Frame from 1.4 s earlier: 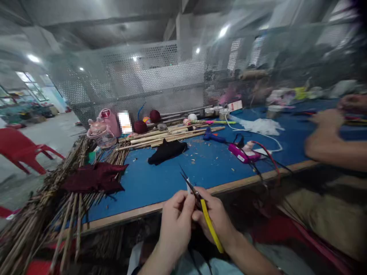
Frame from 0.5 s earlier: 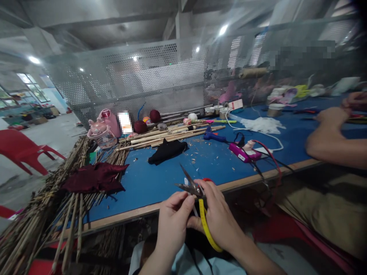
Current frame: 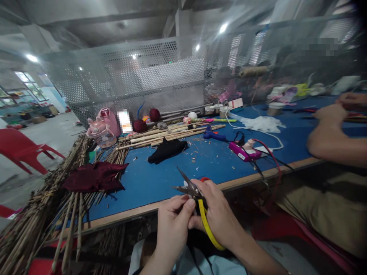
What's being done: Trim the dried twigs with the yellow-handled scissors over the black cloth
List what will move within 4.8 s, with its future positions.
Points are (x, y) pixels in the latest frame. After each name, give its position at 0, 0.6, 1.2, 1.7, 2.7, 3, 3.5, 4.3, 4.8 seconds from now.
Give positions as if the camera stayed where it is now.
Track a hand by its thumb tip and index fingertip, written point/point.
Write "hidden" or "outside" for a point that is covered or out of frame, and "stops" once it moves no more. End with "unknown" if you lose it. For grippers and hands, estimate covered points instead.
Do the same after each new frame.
scissors with yellow and red handles: (201, 202) (201, 202) (210, 200) (210, 200) (205, 206) (213, 201) (212, 209) (211, 200) (215, 195)
white glue stick: (187, 191) (186, 191) (189, 200) (183, 192) (187, 205) (179, 201) (181, 203) (180, 220) (185, 212)
left hand: (194, 201)/(200, 207) (193, 202)/(195, 197) (190, 196)/(189, 185) (181, 191)/(185, 186) (186, 197)/(187, 204) (178, 195)/(183, 205) (180, 206)/(182, 214) (176, 211)/(184, 219) (182, 213)/(188, 225)
right hand: (185, 220)/(191, 181) (186, 224)/(189, 187) (198, 217)/(200, 184) (197, 222)/(200, 183) (192, 227)/(196, 186) (201, 209)/(204, 183) (218, 217)/(201, 191) (221, 206)/(202, 178) (225, 202)/(208, 176)

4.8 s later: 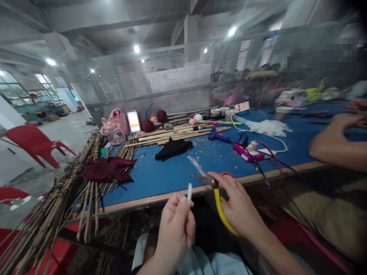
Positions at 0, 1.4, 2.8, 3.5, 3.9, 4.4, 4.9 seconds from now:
scissors with yellow and red handles: (217, 189) (216, 198) (251, 172) (210, 202) stops
white glue stick: (189, 198) (187, 192) (193, 205) (189, 194) stops
left hand: (187, 198)/(192, 210) (188, 194)/(189, 197) (192, 206)/(196, 214) (192, 202)/(195, 211) (196, 206)/(199, 212) (190, 201)/(192, 206) (192, 205)/(194, 212)
right hand: (226, 196)/(211, 172) (225, 206)/(206, 180) (239, 187)/(235, 163) (220, 214)/(200, 183) (220, 209)/(201, 179) (219, 211)/(198, 182) (219, 215)/(196, 184)

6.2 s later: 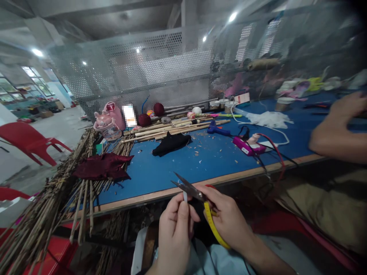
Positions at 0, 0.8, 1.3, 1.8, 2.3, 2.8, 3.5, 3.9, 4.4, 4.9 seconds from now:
scissors with yellow and red handles: (206, 202) (235, 168) (224, 152) stops
white glue stick: (185, 198) (178, 192) (177, 192) (181, 168) (194, 131) (207, 134) (217, 145) (220, 148) (220, 148) (217, 148)
blue hot glue gun: (215, 128) (215, 128) (215, 128) (215, 128) (214, 125) (215, 116) (215, 116) (219, 114) (217, 115) (215, 117)
left hand: (187, 202)/(190, 199) (180, 192)/(184, 189) (178, 182)/(181, 195) (189, 157)/(191, 159) (194, 106)/(203, 114) (212, 112)/(203, 115) (222, 118)/(219, 123) (224, 118)/(221, 123) (222, 119)/(220, 123) (220, 117)/(218, 121)
right hand: (208, 208)/(193, 189) (231, 172)/(232, 162) (195, 166)/(198, 152) (192, 168)/(182, 161) (220, 129)/(219, 124) (211, 117)/(212, 115) (211, 119)/(214, 113) (214, 119)/(219, 111) (213, 120)/(217, 111) (215, 121)/(217, 109)

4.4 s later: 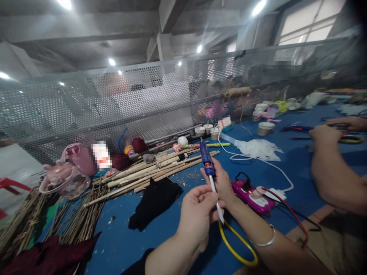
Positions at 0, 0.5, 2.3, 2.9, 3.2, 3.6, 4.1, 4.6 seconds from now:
scissors with yellow and red handles: (226, 228) (226, 228) (226, 228) (215, 206) (219, 208) stops
white glue stick: (216, 199) (212, 197) hidden (219, 174) stops
blue hot glue gun: (206, 159) (205, 161) (204, 172) (209, 159) stops
black cloth: (155, 202) (155, 202) (155, 202) (164, 206) (163, 207) (164, 206) (166, 205) (152, 219)
left hand: (220, 192)/(216, 189) (216, 188)/(213, 186) (191, 215)/(197, 210) (165, 227)/(163, 217) (165, 228)/(163, 216) (166, 229)/(163, 215) (173, 226)/(161, 212) (143, 203)/(140, 211)
right hand: (204, 171)/(206, 157) (207, 174)/(207, 158) (199, 171)/(195, 168) (213, 207)/(207, 199) (163, 187)/(171, 186) (158, 148)/(162, 147) (155, 177)/(155, 172) (161, 188)/(166, 183)

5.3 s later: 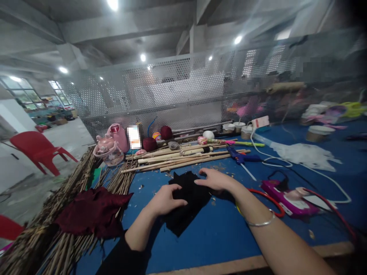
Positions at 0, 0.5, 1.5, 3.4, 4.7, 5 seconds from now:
black cloth: (186, 200) (183, 195) (205, 200) (193, 198) stops
maroon cloth: (93, 212) (93, 212) (93, 212) outside (189, 138) (188, 140)
left hand: (185, 201)/(184, 193) (163, 176)/(165, 176) (173, 182)/(170, 181) outside/(85, 250) unknown
right hand: (196, 181)/(198, 174) (197, 172)/(191, 161) (219, 174)/(211, 164) (184, 178)/(182, 171) (182, 146)/(187, 142) unknown

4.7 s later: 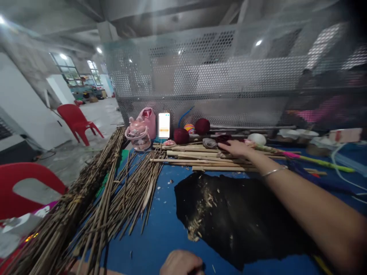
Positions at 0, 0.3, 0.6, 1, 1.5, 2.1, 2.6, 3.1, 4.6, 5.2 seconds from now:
small bunch of long dried twigs: (105, 208) (105, 208) (105, 208) (105, 208) (105, 208) (93, 227) (61, 267) (83, 228) stops
pale bamboo stick: hidden hidden (195, 154) (195, 154) (195, 154) (195, 154) (195, 154) (195, 154) (192, 152) (201, 147)

